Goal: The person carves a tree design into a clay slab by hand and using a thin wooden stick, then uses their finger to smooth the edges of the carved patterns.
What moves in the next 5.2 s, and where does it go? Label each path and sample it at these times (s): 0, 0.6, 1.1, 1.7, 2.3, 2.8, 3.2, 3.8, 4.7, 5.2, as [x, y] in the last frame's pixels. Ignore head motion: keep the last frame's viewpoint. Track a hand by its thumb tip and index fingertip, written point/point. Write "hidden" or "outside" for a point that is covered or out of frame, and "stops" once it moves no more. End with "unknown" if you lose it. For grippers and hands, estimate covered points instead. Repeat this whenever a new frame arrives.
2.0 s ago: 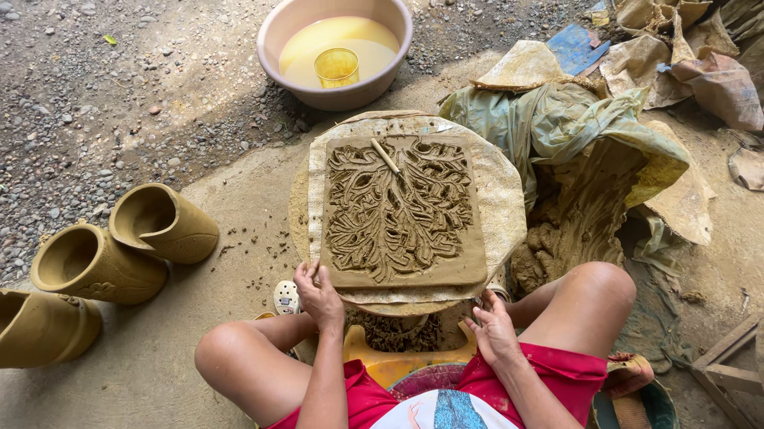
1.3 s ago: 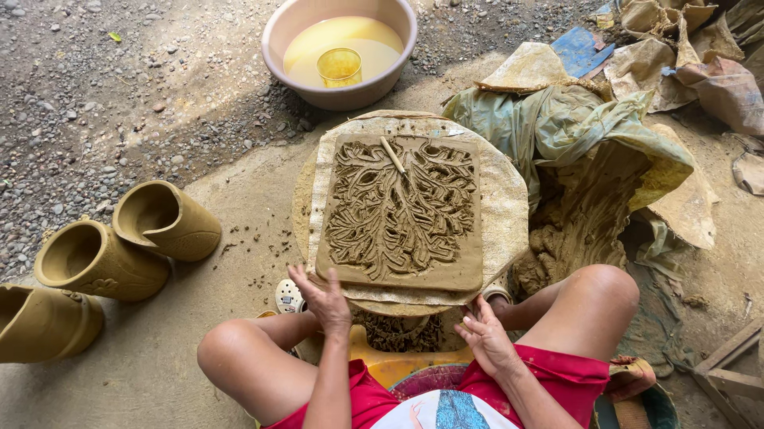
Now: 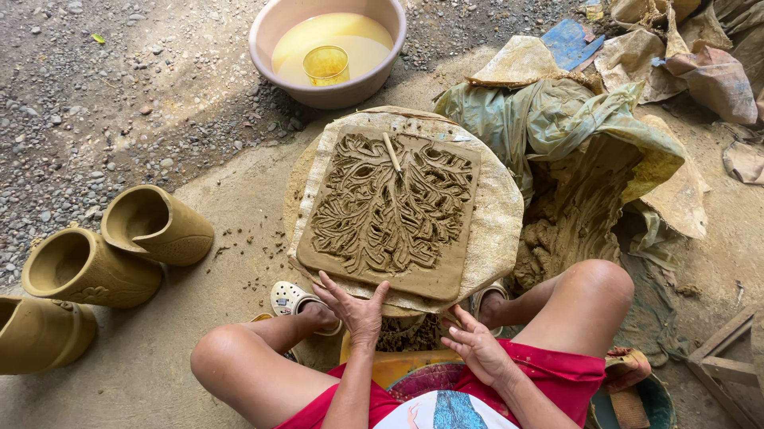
left hand: [388, 282]/[316, 271] [357, 267]/[296, 264] [339, 263]/[282, 267] [405, 314]/[372, 288] [329, 252]/[270, 262] [371, 284]/[307, 278] [329, 285]/[303, 287] [327, 295]/[316, 292] [336, 297]/[319, 295] [340, 297]/[320, 297]
right hand: [452, 327]/[450, 304] [466, 309]/[471, 288] [459, 315]/[456, 301] [474, 306]/[474, 293] [463, 309]/[462, 295] [469, 307]/[473, 291] [416, 311]/[413, 288] [395, 305]/[396, 274] [401, 300]/[387, 266] [407, 296]/[386, 255]

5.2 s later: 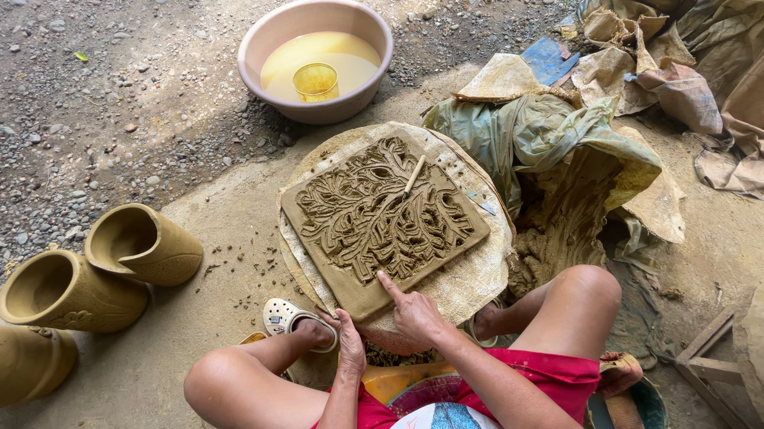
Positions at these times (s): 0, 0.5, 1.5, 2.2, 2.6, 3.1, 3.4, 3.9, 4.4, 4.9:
square carved clay slab: [384, 224] [384, 224] [384, 224] [382, 225] [382, 224] [381, 220] [382, 218] [381, 211] [374, 209] [371, 210]
left hand: [338, 311]/[316, 311] [335, 312]/[316, 310] [333, 313]/[317, 308] [323, 310]/[308, 309] [309, 317]/[301, 318] [332, 308]/[313, 309] [323, 303]/[307, 304] [331, 315]/[310, 320] [345, 311]/[330, 311] [343, 311]/[344, 315]
right hand: [406, 307]/[384, 266] [406, 310]/[387, 268] [394, 321]/[376, 285] [430, 307]/[407, 277] [440, 302]/[420, 271] [437, 300]/[420, 271] [451, 297]/[437, 267] [488, 284]/[486, 286] [446, 305]/[422, 280] [439, 311]/[421, 287]

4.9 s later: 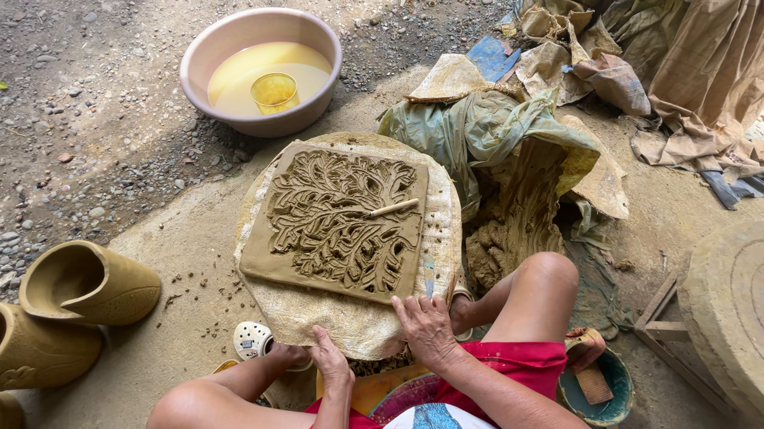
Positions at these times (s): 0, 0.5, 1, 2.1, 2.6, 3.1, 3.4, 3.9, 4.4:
left hand: [315, 327]/[316, 331] [313, 323]/[303, 340] [300, 322]/[288, 326] [297, 319]/[287, 327] [292, 316]/[280, 325] [291, 316]/[280, 324] [285, 313]/[273, 323] [284, 311]/[270, 320] [309, 320]/[277, 325]
right hand: [413, 319]/[394, 296] [402, 322]/[391, 298] [407, 298]/[403, 272] [395, 305]/[394, 274] [386, 327]/[391, 289] [363, 354]/[362, 311] [377, 342]/[357, 320] [383, 346]/[359, 324] [372, 341]/[361, 311]

